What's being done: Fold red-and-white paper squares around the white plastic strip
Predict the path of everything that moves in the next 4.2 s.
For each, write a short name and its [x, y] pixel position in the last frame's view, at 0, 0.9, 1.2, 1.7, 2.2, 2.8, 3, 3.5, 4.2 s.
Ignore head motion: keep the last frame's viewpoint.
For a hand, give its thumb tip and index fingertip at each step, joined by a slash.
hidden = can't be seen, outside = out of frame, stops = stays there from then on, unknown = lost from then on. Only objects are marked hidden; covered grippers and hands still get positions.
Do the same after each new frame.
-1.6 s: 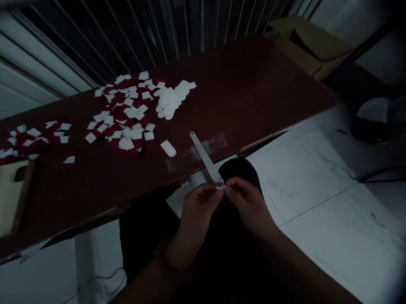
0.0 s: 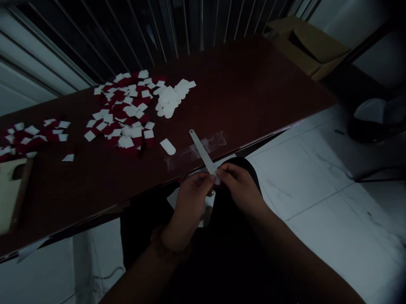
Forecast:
left hand: [215, 175]/[215, 179] [211, 163]/[217, 170] [216, 167]/[220, 171] [208, 170]/[226, 168] [213, 167]/[224, 167] [204, 184]/[214, 187] [186, 174]/[182, 154] [184, 157]/[181, 138] [169, 143]/[174, 135]
right hand: [216, 170]/[219, 179] [220, 185]/[219, 189] [220, 185]/[216, 187] [218, 186]/[214, 185] [217, 186]/[213, 186] [220, 187]/[217, 191] stops

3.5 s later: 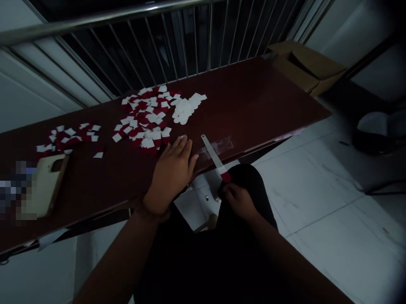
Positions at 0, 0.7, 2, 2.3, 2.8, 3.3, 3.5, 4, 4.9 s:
white rounded tab: hidden hidden [216, 206] [208, 170] [218, 159] [217, 158] [217, 161] [218, 162] [220, 165]
left hand: [197, 156]/[195, 140] [184, 144]/[188, 138] [204, 218]/[215, 211] [206, 175]/[206, 163] [214, 160]/[214, 155] [216, 162]/[214, 161] [210, 156]/[215, 157] [209, 161]/[219, 159] [211, 162]/[220, 167]
right hand: [225, 190]/[223, 193] [226, 189]/[222, 192] [216, 212]/[208, 221] [242, 179]/[235, 187] [222, 168]/[216, 176] [218, 162]/[218, 176] [221, 164]/[215, 175] [221, 166]/[214, 175] [223, 170]/[215, 181]

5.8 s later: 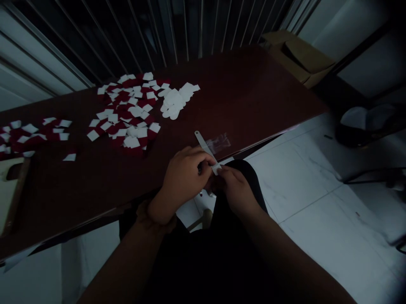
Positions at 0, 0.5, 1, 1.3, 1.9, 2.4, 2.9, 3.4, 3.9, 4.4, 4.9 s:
left hand: [204, 164]/[213, 166] [211, 169]/[213, 176] [212, 171]/[211, 180] [212, 171]/[210, 179] [212, 169]/[211, 180] [218, 171]/[216, 179] [216, 171]/[213, 186] [216, 171]/[216, 185] [210, 172]/[213, 180] [214, 172]/[216, 183] [213, 173]/[214, 184]
right hand: [215, 169]/[208, 176] [219, 164]/[222, 171] [219, 165]/[224, 172] [219, 164]/[224, 172] [219, 163]/[224, 172] [225, 158]/[226, 165] [224, 175]/[225, 191] [228, 173]/[227, 186] [227, 166]/[227, 175] stops

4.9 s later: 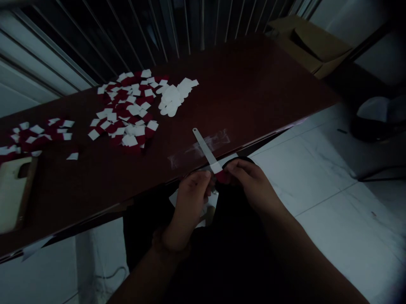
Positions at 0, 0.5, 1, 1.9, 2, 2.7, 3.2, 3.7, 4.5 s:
red-and-white fabric piece: [219, 172] [219, 172] [220, 174] [206, 215] [131, 157] hidden hidden hidden hidden
red-and-white fabric piece: [71, 156] [71, 156] [71, 156] [71, 156] [71, 156] [150, 194] [212, 224] [228, 190] [229, 189]
left hand: [211, 170]/[213, 182] [214, 171]/[215, 183] [207, 169]/[211, 183] [205, 212]/[207, 220] [131, 167]/[144, 177] [70, 165]/[76, 161] [218, 231]/[224, 230] [230, 187]/[228, 191] [230, 182]/[226, 192]
right hand: [226, 166]/[226, 175] [226, 168]/[228, 181] [228, 166]/[231, 176] [240, 170]/[237, 170] [237, 175]/[234, 174] [240, 177]/[237, 176] [213, 225]/[208, 219] [231, 189]/[230, 191] [229, 191]/[228, 192]

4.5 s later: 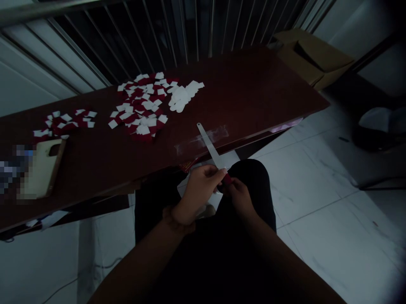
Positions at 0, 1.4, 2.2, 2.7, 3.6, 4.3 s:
red-and-white fabric piece: [225, 177] [218, 161] [218, 163] [218, 163] [218, 163] [215, 159]
white rounded tab: hidden hidden hidden hidden [187, 99] [211, 143]
left hand: [226, 169]/[223, 178] [214, 155]/[217, 164] [203, 174]/[208, 180] [181, 112]/[179, 100] [183, 104]/[185, 104] [209, 138]/[208, 138]
right hand: [226, 182]/[225, 184] [217, 158]/[214, 170] [220, 177]/[220, 185] [216, 181]/[213, 182] [215, 176]/[212, 178] [220, 153]/[213, 164]

